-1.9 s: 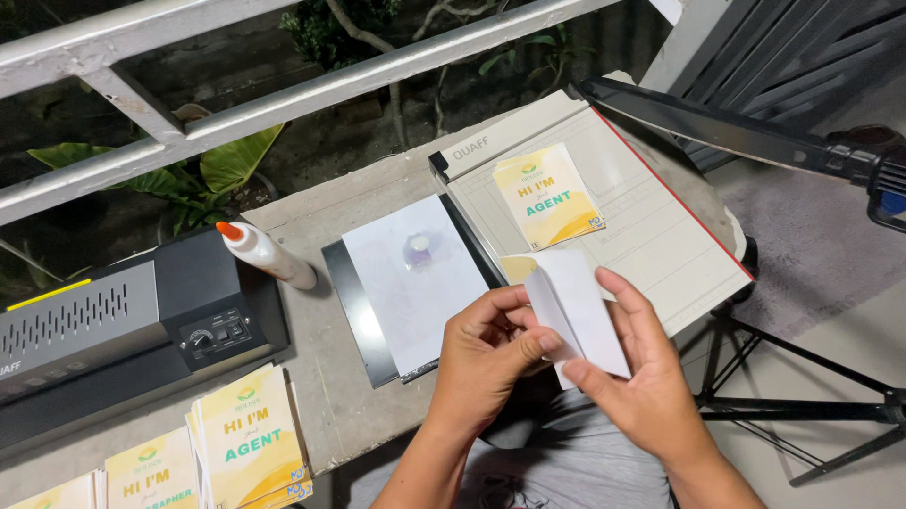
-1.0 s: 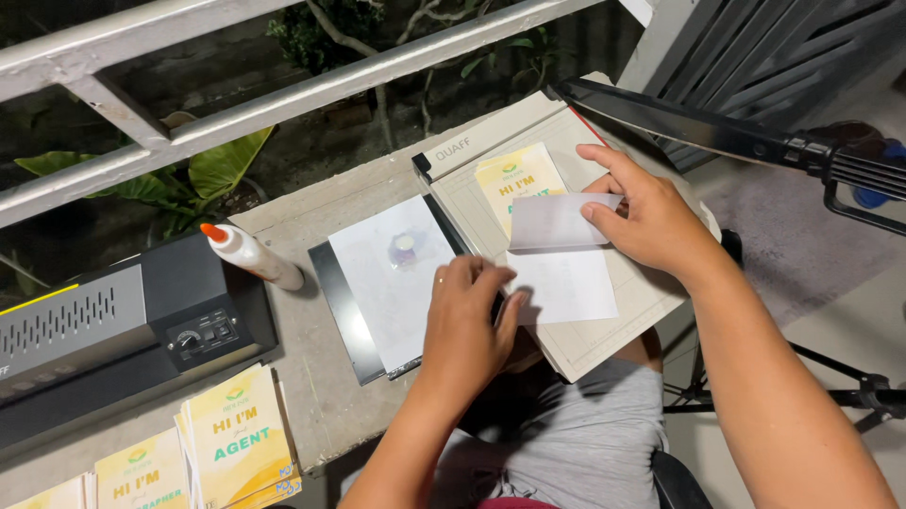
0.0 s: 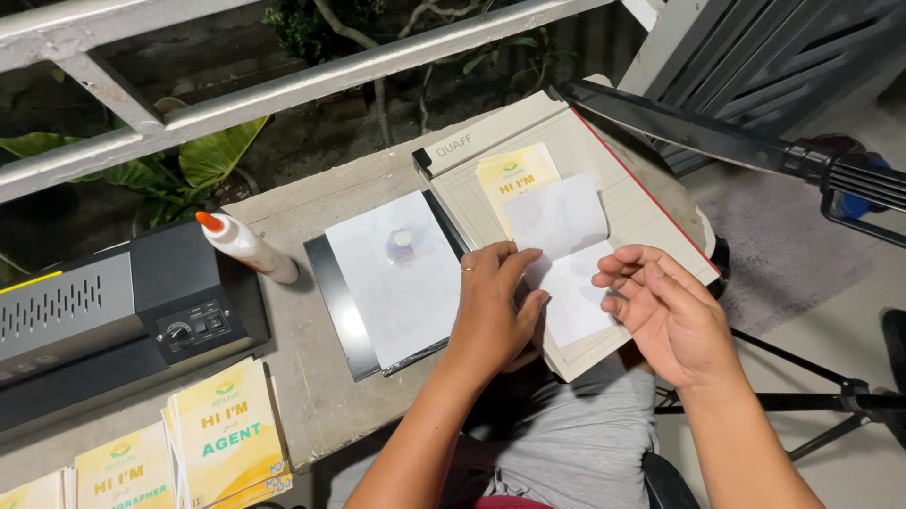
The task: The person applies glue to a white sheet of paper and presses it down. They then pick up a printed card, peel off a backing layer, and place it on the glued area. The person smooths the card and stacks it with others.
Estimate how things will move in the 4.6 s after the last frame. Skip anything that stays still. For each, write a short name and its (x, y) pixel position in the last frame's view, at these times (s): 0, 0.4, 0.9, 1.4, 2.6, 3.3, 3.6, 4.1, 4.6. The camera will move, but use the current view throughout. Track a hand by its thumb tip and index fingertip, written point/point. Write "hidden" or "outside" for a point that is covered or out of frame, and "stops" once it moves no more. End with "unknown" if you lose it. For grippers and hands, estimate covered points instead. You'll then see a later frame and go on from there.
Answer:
folded printed card with white inside: (563, 257) (561, 276) (321, 304) (313, 348) (359, 306) stops
left hand: (540, 293)/(535, 255) (536, 279)/(536, 259) (285, 324)/(280, 302) (289, 373)/(277, 354) (329, 326)/(329, 299) stops
right hand: (648, 267)/(620, 253) (647, 270)/(640, 285) (504, 308)/(499, 291) (448, 324)/(437, 314) (431, 271)/(414, 243) (432, 269)/(405, 248) (428, 267)/(403, 246) (438, 246)/(418, 237) (447, 210)/(417, 178)

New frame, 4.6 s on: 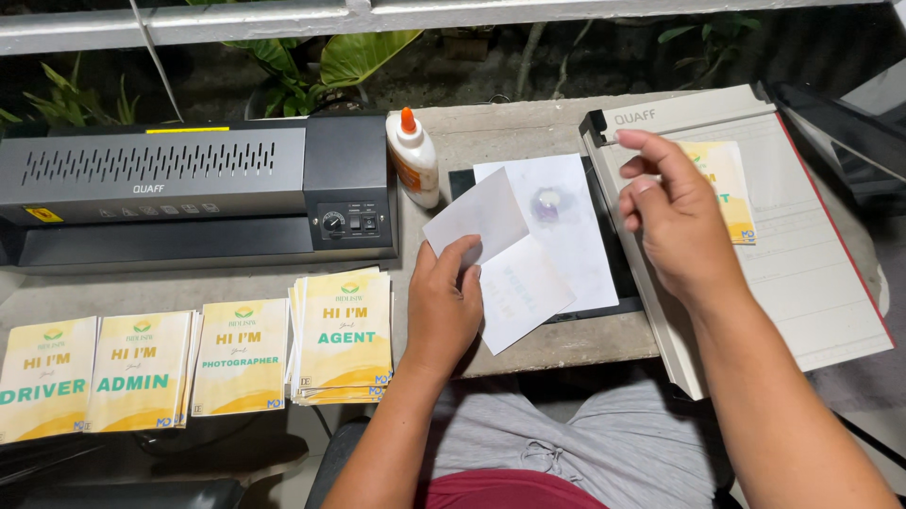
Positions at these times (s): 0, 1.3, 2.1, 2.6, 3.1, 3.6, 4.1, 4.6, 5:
left hand: (468, 266)/(474, 234) (495, 285)/(474, 228) (498, 285)/(470, 228) (498, 286)/(469, 227) (499, 286)/(468, 227) (504, 290)/(471, 227) (506, 292)/(469, 227) (512, 297)/(470, 228) (518, 304)/(471, 226)
right hand: (641, 183)/(622, 139) (535, 265)/(501, 266) (564, 255)/(531, 253) (562, 259)/(530, 251) (568, 251)/(540, 244) (539, 277)/(503, 269) (578, 261)/(538, 243) (554, 284)/(512, 271) (533, 294)/(501, 276)

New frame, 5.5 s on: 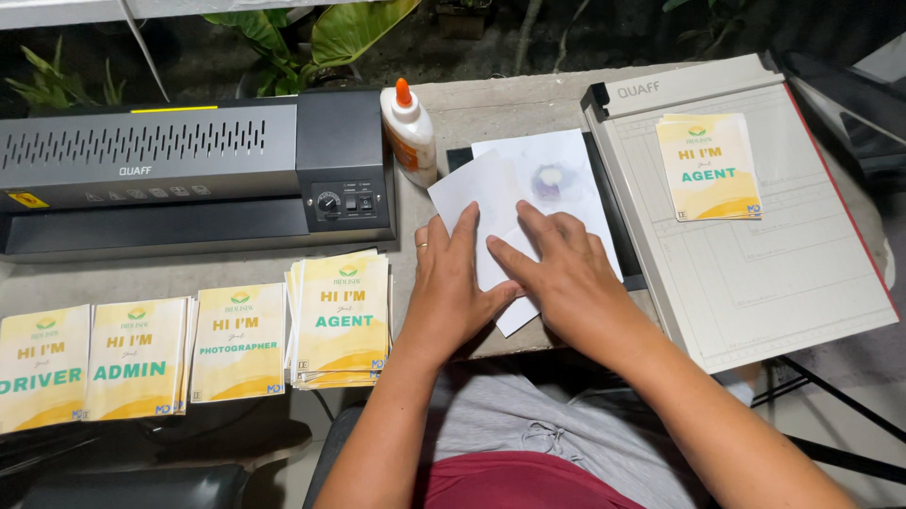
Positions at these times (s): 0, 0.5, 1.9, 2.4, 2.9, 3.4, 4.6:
left hand: (518, 289)/(470, 207) (509, 299)/(466, 233) (513, 306)/(460, 233) (513, 313)/(461, 234) (509, 309)/(461, 234) stops
right hand: (522, 283)/(494, 258) (536, 275)/(501, 260) (592, 213)/(551, 195) (590, 215)/(556, 196) (509, 298)/(484, 286) stops

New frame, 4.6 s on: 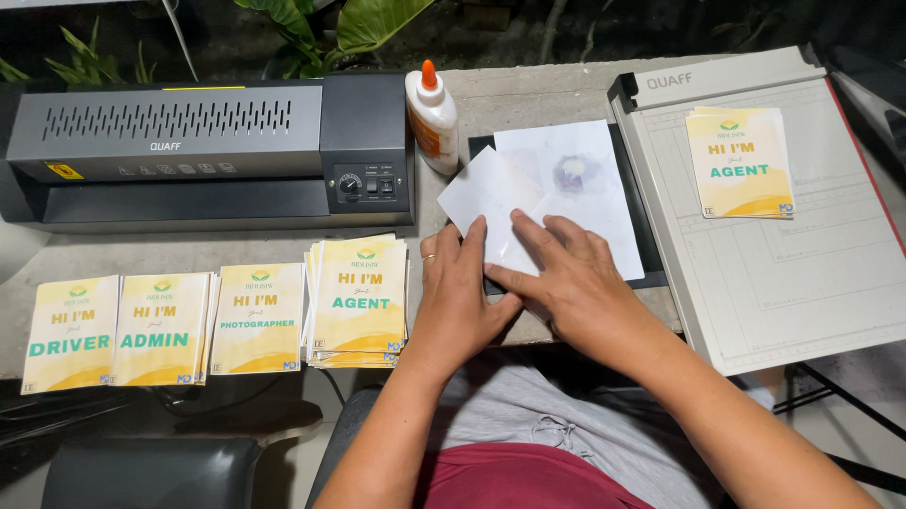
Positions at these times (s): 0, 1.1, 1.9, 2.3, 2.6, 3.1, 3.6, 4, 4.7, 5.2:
folded printed card with white inside: (507, 233) (510, 233) (509, 230) (519, 230) (511, 233) (502, 226) (510, 217) stops
left hand: (519, 296)/(479, 221) (527, 298)/(479, 220) (521, 297)/(480, 219) (528, 291)/(473, 219) (465, 252)/(469, 216) (468, 259)/(467, 213) (459, 236)/(478, 200) (458, 234)/(477, 206) (458, 231)/(472, 202) (458, 233)/(469, 198)
right hand: (527, 294)/(498, 274) (532, 289)/(504, 258) (524, 301)/(495, 279) (647, 212)/(583, 180) (625, 203)/(578, 184) (600, 243)/(547, 230) (555, 258)/(501, 262) (548, 255)/(492, 262) (549, 258)/(501, 272) (544, 257)/(500, 273)

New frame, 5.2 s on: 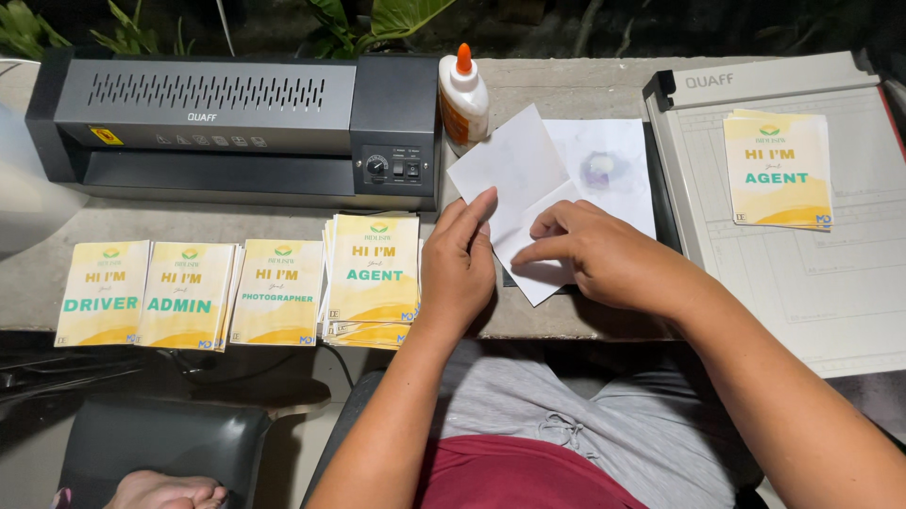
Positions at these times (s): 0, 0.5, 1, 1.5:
right hand: (565, 254)/(520, 267) (569, 263)/(525, 278) (568, 269)/(530, 287) (573, 276)/(534, 295)

